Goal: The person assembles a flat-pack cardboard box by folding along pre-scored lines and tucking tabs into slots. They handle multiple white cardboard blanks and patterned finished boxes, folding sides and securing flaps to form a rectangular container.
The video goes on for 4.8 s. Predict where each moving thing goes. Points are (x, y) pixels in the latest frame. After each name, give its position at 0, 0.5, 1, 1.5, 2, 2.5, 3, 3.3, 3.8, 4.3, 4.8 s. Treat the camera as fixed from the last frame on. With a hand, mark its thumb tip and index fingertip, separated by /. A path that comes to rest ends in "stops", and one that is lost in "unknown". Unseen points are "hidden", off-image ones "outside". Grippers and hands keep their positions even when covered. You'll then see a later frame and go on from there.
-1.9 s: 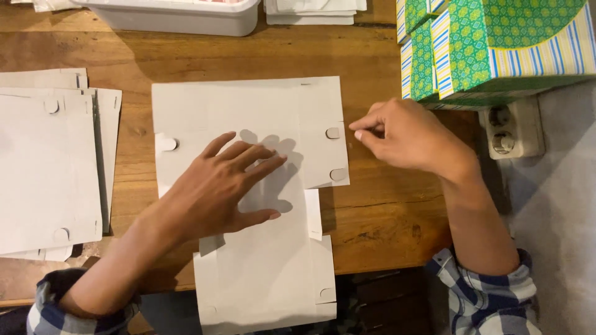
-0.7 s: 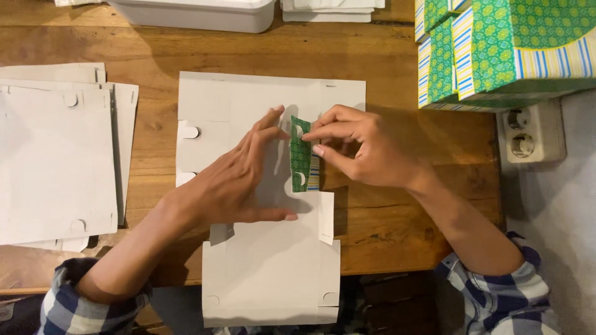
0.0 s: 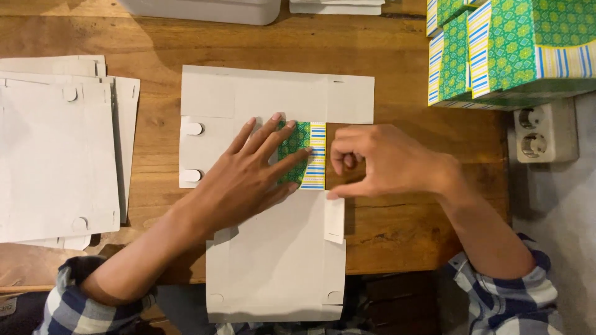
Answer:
left hand: (296, 186)/(309, 150) (314, 204)/(315, 141) (315, 206)/(315, 141) (314, 206)/(316, 141) (304, 188)/(312, 145) stops
right hand: (330, 197)/(348, 177) (324, 169)/(345, 160) (318, 128)/(320, 87) (319, 157)/(319, 74) (315, 183)/(318, 73) (319, 134)/(339, 56) (318, 149)/(335, 55) (315, 173)/(334, 54) (311, 173)/(328, 61) (320, 121)/(338, 55) (312, 166)/(328, 65)

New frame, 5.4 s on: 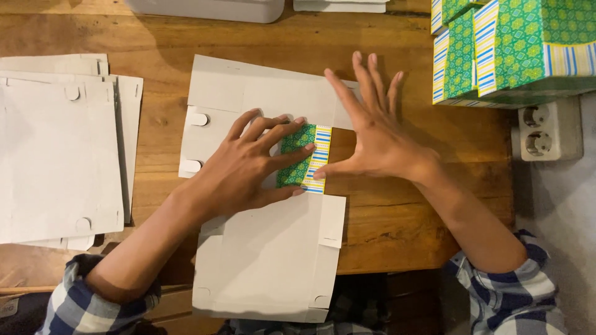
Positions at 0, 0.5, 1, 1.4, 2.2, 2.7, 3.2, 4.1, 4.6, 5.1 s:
cardboard box blank, white inside and green patterned outside: (274, 187) (274, 188) (275, 188) (276, 188) (286, 178) (286, 179) (288, 180) (290, 180) (290, 180) (293, 184)
left hand: (303, 188)/(313, 150) (302, 190)/(314, 148) (303, 190)/(313, 150) (302, 188)/(312, 149) (231, 138)/(201, 122) (219, 121)/(190, 103) (207, 116)/(200, 115) (202, 113)/(190, 102) (205, 116)/(199, 119) (257, 122)/(254, 86)
right hand: (314, 179)/(327, 71) (325, 125)/(344, 58) (317, 173)/(324, 78) (313, 194)/(298, 113) (323, 158)/(308, 107) stops

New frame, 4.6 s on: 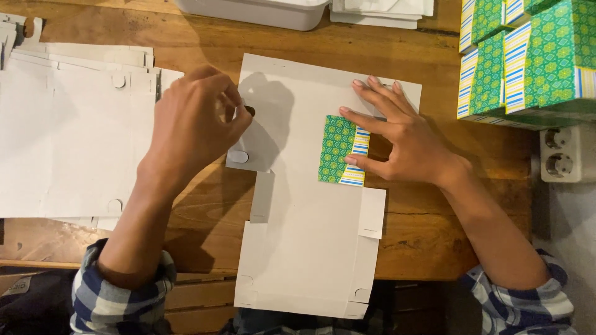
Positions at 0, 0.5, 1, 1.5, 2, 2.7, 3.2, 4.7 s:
cardboard box blank, white inside and green patterned outside: (315, 180) (320, 183) (323, 183) (326, 194) stops
left hand: (240, 112)/(235, 115) (296, 120)/(295, 87) (306, 150)/(302, 111) (292, 129)/(295, 115) (289, 154)/(295, 112) (292, 201)/(308, 106) (290, 129)/(307, 100) (294, 178)/(309, 96)
right hand: (349, 161)/(339, 113) (349, 161)/(337, 111) (346, 159)/(332, 119) (330, 172)/(314, 136) stops

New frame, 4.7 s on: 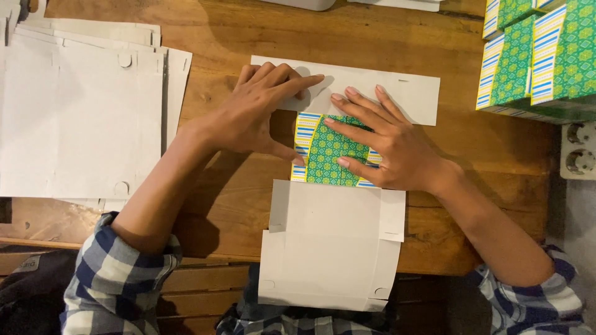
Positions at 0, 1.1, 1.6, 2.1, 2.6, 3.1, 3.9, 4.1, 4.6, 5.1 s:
cardboard box blank, white inside and green patterned outside: (335, 184) (336, 185) (336, 184) (336, 184) (336, 185) (336, 185) (333, 193) (336, 201) (345, 221) (324, 178)
left hand: (303, 165)/(321, 79) (304, 123)/(319, 85) (306, 157)/(321, 85) (303, 187)/(324, 84) (311, 161)/(323, 61) (305, 117)/(320, 59) (306, 204)/(326, 114) (312, 200)/(330, 115) (232, 157)/(187, 21) (252, 63)/(289, 51)
right hand: (339, 160)/(325, 122) (341, 160)/(326, 123) (340, 160)/(326, 123) (340, 160)/(326, 122) (340, 160)/(327, 123) (341, 161)/(327, 123) (346, 185)/(353, 153) (326, 197)/(344, 180) (390, 219)/(371, 192) (460, 167)/(453, 144)

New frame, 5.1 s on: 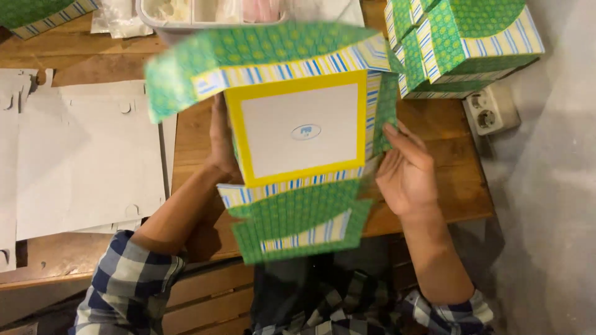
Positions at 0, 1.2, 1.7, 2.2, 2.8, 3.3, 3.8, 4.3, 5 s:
cardboard box blank, white inside and green patterned outside: (300, 158) (316, 156) stops
left hand: (232, 80)/(255, 74) (331, 178)/(319, 100) (334, 162)/(327, 118) (330, 148)/(320, 124) stops
right hand: (391, 127)/(383, 114) (370, 93)/(380, 131) (335, 114)/(335, 125) (335, 110)/(358, 100) (340, 137)/(361, 118) (344, 147)/(363, 129) (335, 110)/(365, 100) (339, 129)/(363, 113) (337, 127)/(361, 108)

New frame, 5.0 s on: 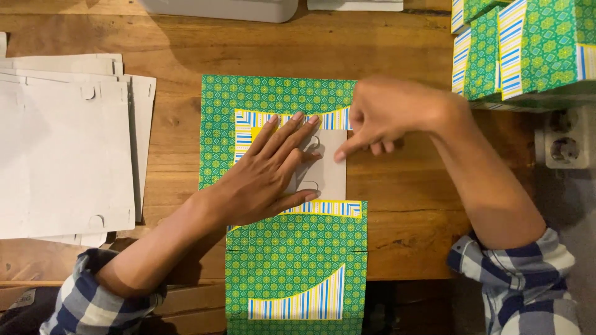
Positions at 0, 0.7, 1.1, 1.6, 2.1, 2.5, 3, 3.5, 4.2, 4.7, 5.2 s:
cardboard box blank, white inside and green patterned outside: (296, 199) (296, 199) (296, 201) (293, 204) (295, 205) (294, 203) (290, 205) (289, 210) (294, 206) stops
left hand: (319, 198)/(312, 158) (317, 197)/(307, 160) (251, 119)/(249, 81) (238, 105)/(210, 77) (263, 125)/(237, 74) (271, 120)/(236, 77) (226, 85)/(232, 83) (204, 151)/(211, 107) (257, 172)/(266, 141) (259, 155)/(256, 118) (252, 139)/(251, 108)
right hand: (338, 165)/(376, 150) (339, 134)/(380, 134) (312, 179)/(329, 174) (282, 173)/(314, 174) (280, 168)/(317, 170) (276, 164)/(317, 169) (273, 150)/(312, 170) (275, 146)/(308, 170) (283, 122)/(329, 148) (290, 156)/(325, 146) (297, 151)/(317, 154)

